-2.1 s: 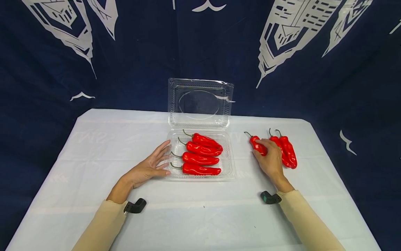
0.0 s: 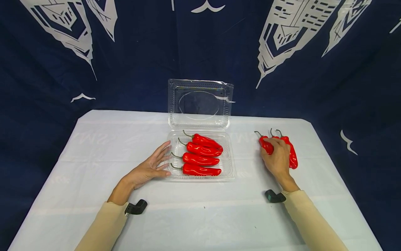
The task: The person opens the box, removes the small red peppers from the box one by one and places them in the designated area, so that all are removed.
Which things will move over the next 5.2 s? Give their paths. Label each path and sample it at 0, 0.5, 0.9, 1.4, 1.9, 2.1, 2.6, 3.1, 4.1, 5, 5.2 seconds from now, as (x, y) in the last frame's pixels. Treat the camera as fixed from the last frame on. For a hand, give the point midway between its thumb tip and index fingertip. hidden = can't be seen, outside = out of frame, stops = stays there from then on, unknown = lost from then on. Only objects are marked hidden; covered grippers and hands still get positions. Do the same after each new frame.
right hand: (268, 144) (263, 141) (258, 139) (251, 138) (242, 135) (235, 135) (224, 138) (216, 140) (209, 141) stops

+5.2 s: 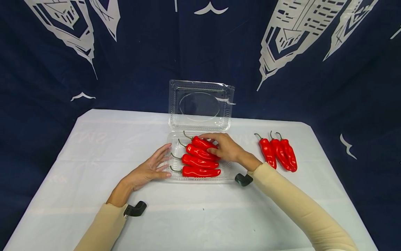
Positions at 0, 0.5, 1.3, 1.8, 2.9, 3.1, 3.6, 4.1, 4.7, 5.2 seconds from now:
small red pepper: (205, 144) (205, 144) (205, 145) (205, 144) (218, 138) (221, 137) (228, 138) (237, 141) (250, 145) (251, 149)
right hand: (207, 144) (208, 145) (206, 146) (206, 146) (220, 139) (222, 138) (228, 135) (240, 135) (254, 138) (254, 141)

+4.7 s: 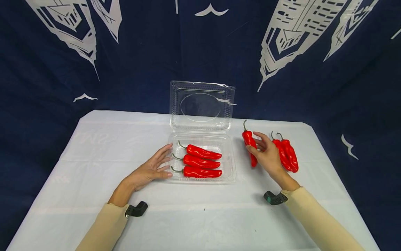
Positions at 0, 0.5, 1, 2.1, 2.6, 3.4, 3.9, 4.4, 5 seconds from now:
small red pepper: (251, 146) (253, 149) (251, 152) (257, 149) stops
right hand: (255, 139) (255, 142) (253, 146) (255, 147) (259, 147) (260, 147) (261, 147) (261, 143) (257, 140)

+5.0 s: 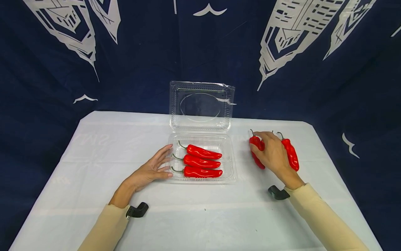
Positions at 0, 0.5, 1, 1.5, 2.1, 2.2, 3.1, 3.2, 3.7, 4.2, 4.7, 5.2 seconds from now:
right hand: (257, 140) (249, 139) (239, 139) (229, 143) (219, 148) (218, 149) (207, 153) stops

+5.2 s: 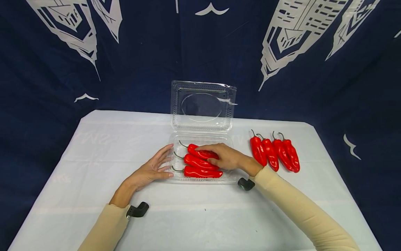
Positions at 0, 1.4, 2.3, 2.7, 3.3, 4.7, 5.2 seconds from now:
small red pepper: (204, 153) (205, 148) (213, 147) (223, 146) (243, 148) (289, 162) (297, 166)
right hand: (207, 156) (209, 150) (217, 150) (227, 149) (247, 150) (292, 162) (301, 167)

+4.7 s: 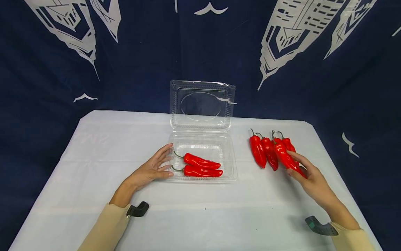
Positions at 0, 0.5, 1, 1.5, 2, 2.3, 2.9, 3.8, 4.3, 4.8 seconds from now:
small red pepper: (288, 160) (296, 164) (304, 167) (309, 176) (311, 184) (310, 187) (309, 189) stops
right hand: (291, 161) (300, 165) (307, 167) (312, 174) (314, 181) (314, 184) (314, 187) (314, 190) stops

